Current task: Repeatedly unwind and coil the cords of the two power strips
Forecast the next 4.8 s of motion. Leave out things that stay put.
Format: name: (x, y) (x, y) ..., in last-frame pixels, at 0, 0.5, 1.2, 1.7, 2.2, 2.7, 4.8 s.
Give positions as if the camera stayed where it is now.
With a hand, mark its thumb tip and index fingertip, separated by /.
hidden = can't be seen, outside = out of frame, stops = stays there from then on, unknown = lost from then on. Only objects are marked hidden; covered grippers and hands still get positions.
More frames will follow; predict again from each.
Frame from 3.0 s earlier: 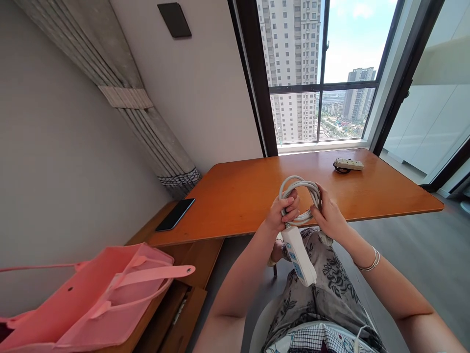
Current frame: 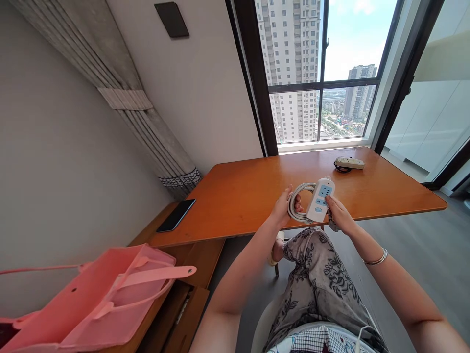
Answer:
left hand: (293, 182)/(297, 199) (305, 187)/(306, 198) (297, 187)/(303, 196) (292, 188)/(292, 200) (292, 187)/(296, 194) (292, 187)/(291, 199) (285, 204)/(284, 197)
right hand: (325, 195)/(317, 202) (317, 202)/(311, 207) (325, 194)/(318, 198) (323, 195)/(315, 198) (325, 193)/(317, 196) (318, 199)/(316, 199) unknown

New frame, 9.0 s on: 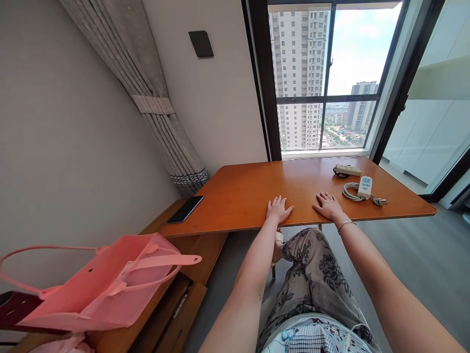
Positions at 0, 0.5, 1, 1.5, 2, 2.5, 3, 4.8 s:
right hand: (313, 204)/(317, 195) (313, 205)/(317, 195) (313, 205)/(317, 195) (313, 205)/(317, 195) (313, 205)/(317, 195) (312, 205)/(316, 195) (326, 198)/(325, 190) unknown

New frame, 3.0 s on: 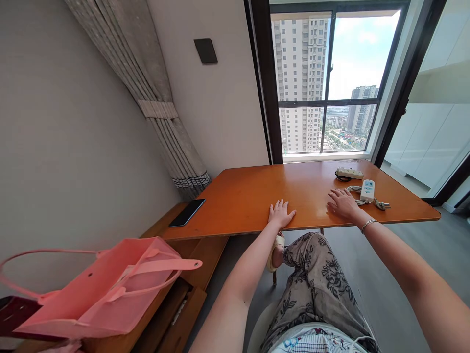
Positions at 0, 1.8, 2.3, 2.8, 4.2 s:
white power strip with blue sockets and white cord: (368, 190) hidden (324, 186) (323, 192) (321, 198)
left hand: (295, 210)/(287, 202) (294, 210)/(288, 202) (295, 204)/(294, 200) (300, 201)/(298, 198) (297, 196)/(301, 195)

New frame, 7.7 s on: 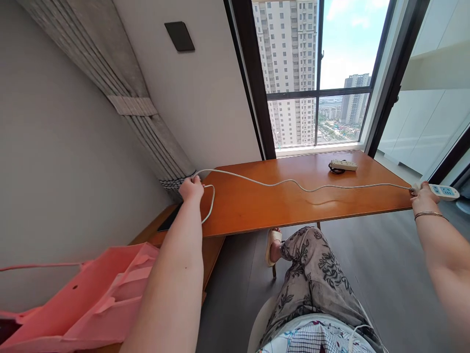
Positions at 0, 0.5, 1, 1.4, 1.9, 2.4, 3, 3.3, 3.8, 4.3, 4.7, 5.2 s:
white power strip with blue sockets and white cord: (439, 192) (421, 185) (392, 182) (385, 183) (378, 181) stops
beige power strip with black cord: (344, 165) (344, 165) (344, 165) (344, 165) (344, 165) (344, 165) (344, 165) (344, 165) (338, 162) (326, 164) (316, 174) (311, 175)
left hand: (195, 176)/(200, 180) (204, 181)/(202, 180) (216, 193)/(197, 178) (226, 196)/(211, 178) (261, 195)/(262, 181) (252, 187)/(250, 193) (272, 188)/(274, 182) (286, 196)/(288, 190) (285, 196)/(286, 191) (287, 195)/(289, 190) (300, 186)/(297, 186) (292, 182)/(292, 183)

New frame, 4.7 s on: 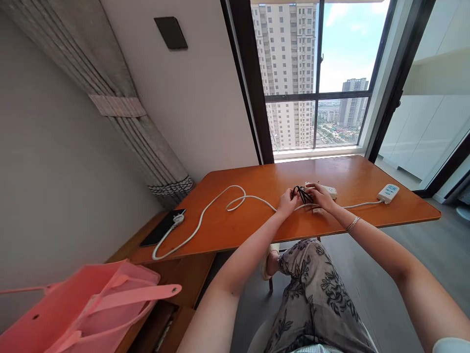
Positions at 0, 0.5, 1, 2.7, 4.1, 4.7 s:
beige power strip with black cord: (324, 191) (317, 189) (318, 163) (394, 178) (396, 197) (394, 195)
left hand: (301, 194)/(298, 195) (292, 190)/(292, 191) (287, 189)/(284, 182) (236, 179)/(238, 184) (232, 181)/(233, 188) (233, 183)/(232, 188)
right hand: (311, 190)/(305, 186) (318, 196)/(318, 182) (312, 173)/(319, 160) (384, 183)/(395, 178) (405, 192)/(400, 195) (341, 197)/(339, 189)

